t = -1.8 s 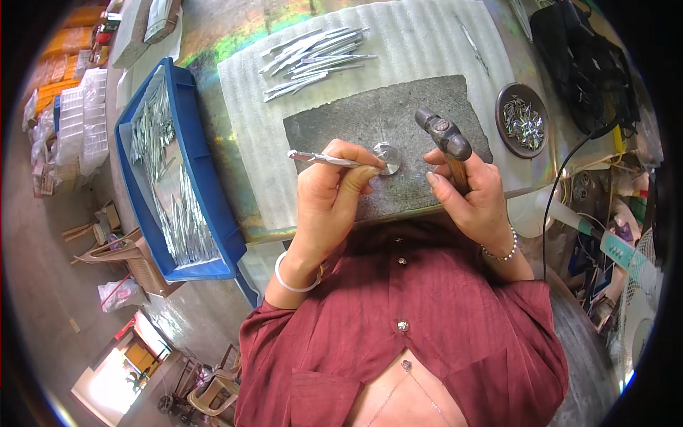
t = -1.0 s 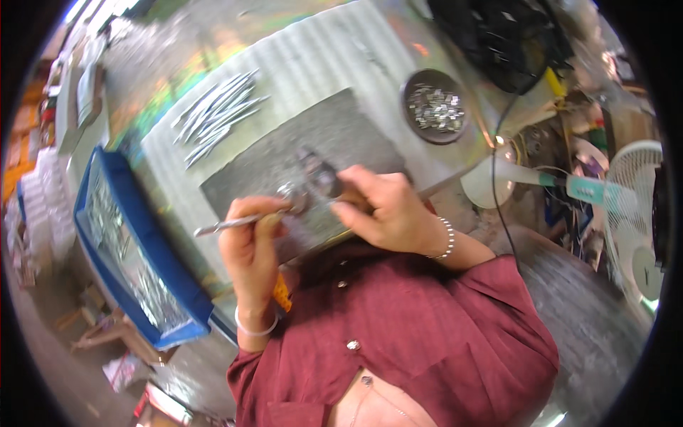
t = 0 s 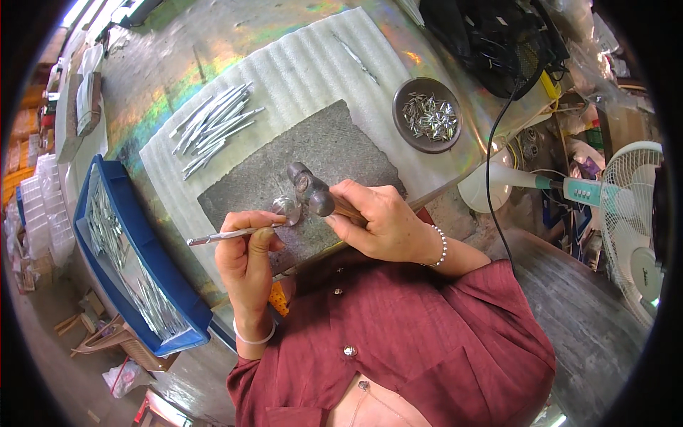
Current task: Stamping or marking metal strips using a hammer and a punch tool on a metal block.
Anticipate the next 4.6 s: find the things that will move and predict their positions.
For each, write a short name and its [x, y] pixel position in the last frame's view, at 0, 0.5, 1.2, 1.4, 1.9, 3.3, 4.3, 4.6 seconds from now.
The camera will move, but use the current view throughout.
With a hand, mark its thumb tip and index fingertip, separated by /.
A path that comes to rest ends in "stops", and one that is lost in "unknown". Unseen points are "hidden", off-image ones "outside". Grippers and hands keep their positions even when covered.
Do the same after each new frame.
ball-peen hammer with wooden handle: [318, 194] [340, 185] [341, 186] [338, 187] [315, 238] [298, 276] [332, 215] [323, 159]
slim silver metal strip: [235, 234] [242, 224] [247, 229] [276, 239] [314, 225] [308, 217] [219, 230] [205, 237]
left hand: [269, 226]/[268, 221] [278, 222]/[281, 217] [281, 220]/[281, 217] [290, 223]/[286, 217] [304, 234]/[299, 217] [302, 223]/[295, 218] [250, 237]/[264, 232] [217, 239]/[235, 236]
right hand: [336, 223]/[333, 201] [341, 210]/[334, 192] [344, 212]/[334, 192] [340, 215]/[339, 196] [317, 264]/[300, 239] [386, 277]/[331, 248] [404, 236]/[379, 193] [376, 175]/[348, 141]

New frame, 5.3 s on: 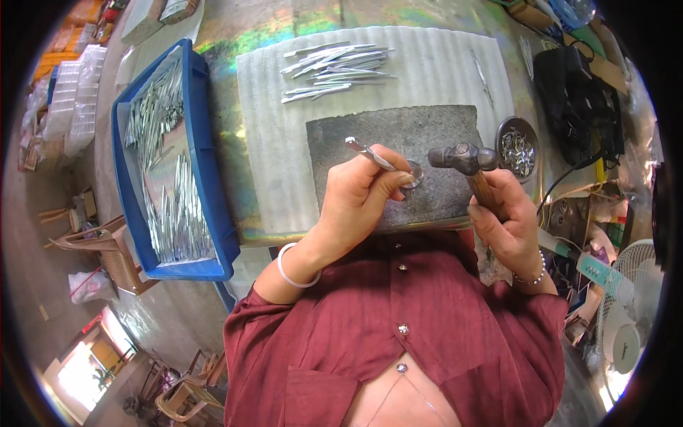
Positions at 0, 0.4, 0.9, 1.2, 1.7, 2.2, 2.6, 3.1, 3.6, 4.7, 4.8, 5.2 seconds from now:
ball-peen hammer with wooden handle: [472, 171] [480, 174] [476, 173] [484, 206] [502, 168] [446, 140] stops
slim silver metal strip: [376, 158] [381, 167] [421, 202] [419, 193] [352, 158] [333, 143] [323, 168] [414, 172] [399, 188] [410, 221] [411, 223] [415, 235]
slim silver metal strip with pointed tip: [481, 77] [481, 77] [481, 77] [481, 77] [481, 77] [481, 77] [479, 61] [445, 217] [418, 200] [416, 219] [418, 222] [423, 234]
left hand: [401, 177]/[404, 171] [399, 176]/[403, 176] [392, 190]/[414, 180] [396, 192]/[413, 181] [401, 183]/[403, 179] [370, 162]/[359, 126] [355, 183]/[356, 155] [410, 198]/[420, 173] [395, 208]/[396, 192] [417, 211]/[416, 209] [418, 206]/[415, 205] [429, 216]/[423, 216]
right hand: [472, 207]/[473, 173] [472, 214]/[472, 185] [470, 219]/[471, 184] [486, 241]/[487, 196] [513, 207]/[514, 163] [483, 122]/[485, 97] [486, 66]/[487, 53] [447, 205]/[441, 196] [421, 201]/[412, 180] [422, 172]/[431, 189] [424, 165]/[435, 184] [429, 172]/[439, 192]

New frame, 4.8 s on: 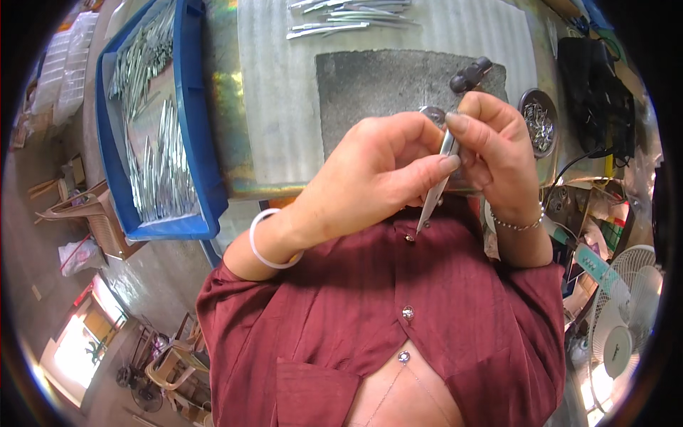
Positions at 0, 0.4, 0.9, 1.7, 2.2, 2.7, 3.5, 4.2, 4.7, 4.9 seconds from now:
slim silver metal strip: [437, 179] [440, 194] [448, 193] [380, 131] [389, 212] [374, 197] [380, 186] [392, 190] [383, 191] [386, 189]
slim silver metal strip with pointed tip: [445, 179] [446, 196] [454, 196] [511, 39] stops
left hand: [447, 160]/[441, 160] [460, 172]/[449, 173] [469, 177]/[457, 174] [350, 126]/[344, 114] [387, 232]/[384, 214] [376, 212]/[371, 201] [391, 206]/[366, 191] [390, 206]/[392, 191] [392, 211]/[372, 194] [395, 214]/[369, 195]
right hand: [457, 114]/[467, 138] [460, 123]/[468, 148] [473, 126]/[478, 150] [501, 72]/[495, 47] [394, 187]/[390, 180] [371, 173]/[368, 169] [383, 144]/[372, 146] [389, 158]/[390, 161] [387, 151]/[376, 152] [397, 153]/[377, 158]

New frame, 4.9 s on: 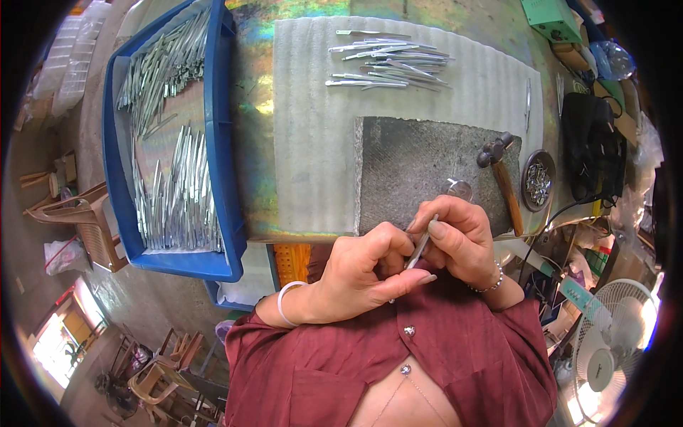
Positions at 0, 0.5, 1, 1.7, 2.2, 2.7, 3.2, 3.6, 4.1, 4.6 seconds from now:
slim silver metal strip: [417, 252] [415, 250] [405, 248] [300, 194] [294, 184] [304, 124] [304, 145] stops
slim silver metal strip: hidden hidden hidden hidden hidden hidden [356, 81] [367, 84] [366, 74] [410, 193]
left hand: [423, 274]/[404, 258] [420, 263]/[409, 256] [405, 260]/[405, 253] [309, 222]/[296, 205] [285, 166]/[288, 159] [322, 125]/[302, 107] [295, 112]/[290, 100] [340, 90]/[336, 80] [329, 96]/[320, 97] [353, 189]/[357, 189]
right hand: [433, 224]/[415, 227] [424, 224]/[415, 222] [408, 222]/[413, 227] outside unknown

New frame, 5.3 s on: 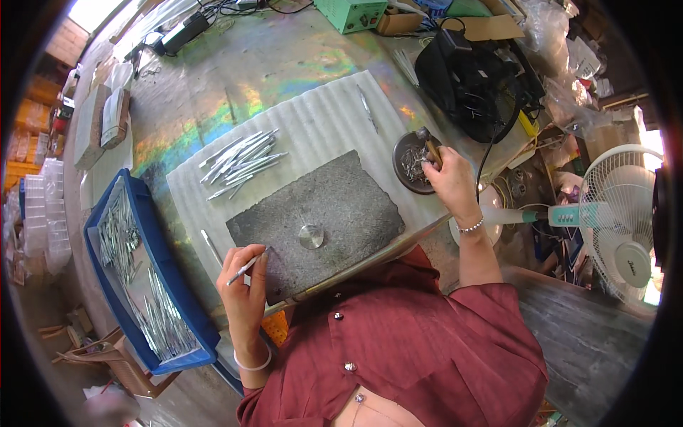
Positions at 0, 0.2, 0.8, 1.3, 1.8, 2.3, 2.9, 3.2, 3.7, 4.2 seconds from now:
ball-peen hammer with wooden handle: [431, 147] [427, 144] [449, 129] [452, 131] [402, 191] [311, 259] [311, 251] [308, 251] [329, 234] [312, 225]
slim silver metal strip: [245, 268] [245, 277] [256, 283] [271, 263] [250, 286] [254, 291] [251, 294] [254, 293] [248, 281] [241, 267]
left hand: [264, 258]/[261, 250] [264, 264]/[261, 255] [273, 277]/[269, 268] [288, 262]/[282, 254] [281, 285]/[285, 276] [271, 294]/[279, 283] [282, 297]/[283, 286] [285, 294]/[286, 284] [271, 281]/[275, 275] [276, 266]/[274, 260]
right hand: [429, 163]/[436, 157] [425, 159]/[433, 155] [438, 142]/[437, 141] [440, 140]/[440, 136] [387, 218]/[384, 209] [312, 305]/[309, 294] [310, 294]/[309, 288] [311, 292]/[308, 284] [326, 273]/[321, 249] [318, 245]/[308, 215]

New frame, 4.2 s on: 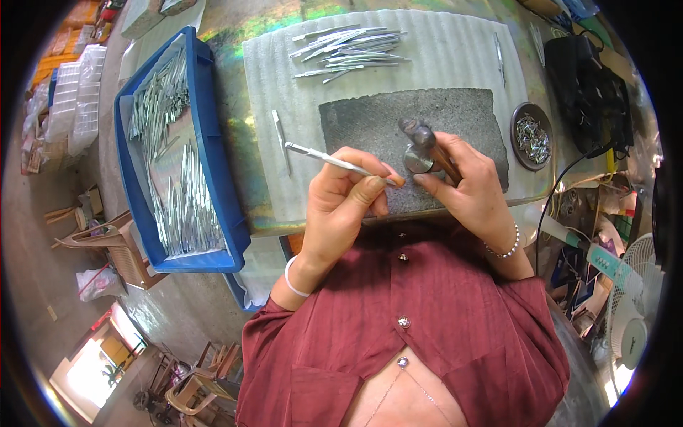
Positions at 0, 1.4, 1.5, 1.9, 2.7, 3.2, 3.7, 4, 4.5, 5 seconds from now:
ball-peen hammer with wooden handle: [430, 146] [473, 147] [476, 140] [514, 197] [518, 201] [489, 226] [593, 336] [498, 244] [512, 164] [448, 121]
slim silver metal strip: [339, 163] [391, 166] [398, 174] [437, 189] [442, 182] [437, 178] [441, 183] [437, 177] [365, 142] [344, 128]
left hand: [379, 177]/[377, 169] [405, 165]/[412, 164] [404, 168]/[416, 164] [413, 186]/[424, 167] [419, 179]/[424, 169] [407, 174]/[428, 168] [413, 175]/[425, 169] [417, 177]/[425, 169] [419, 176]/[414, 170] [365, 135]/[383, 141]
right hand: [424, 171]/[429, 133] [448, 176]/[450, 153] [453, 172]/[453, 145] [462, 215]/[464, 182] [515, 228]/[524, 175] [507, 244]/[516, 200] [504, 243]/[507, 200] [515, 249]/[524, 210] [522, 202]/[523, 158] [477, 164]/[472, 124]

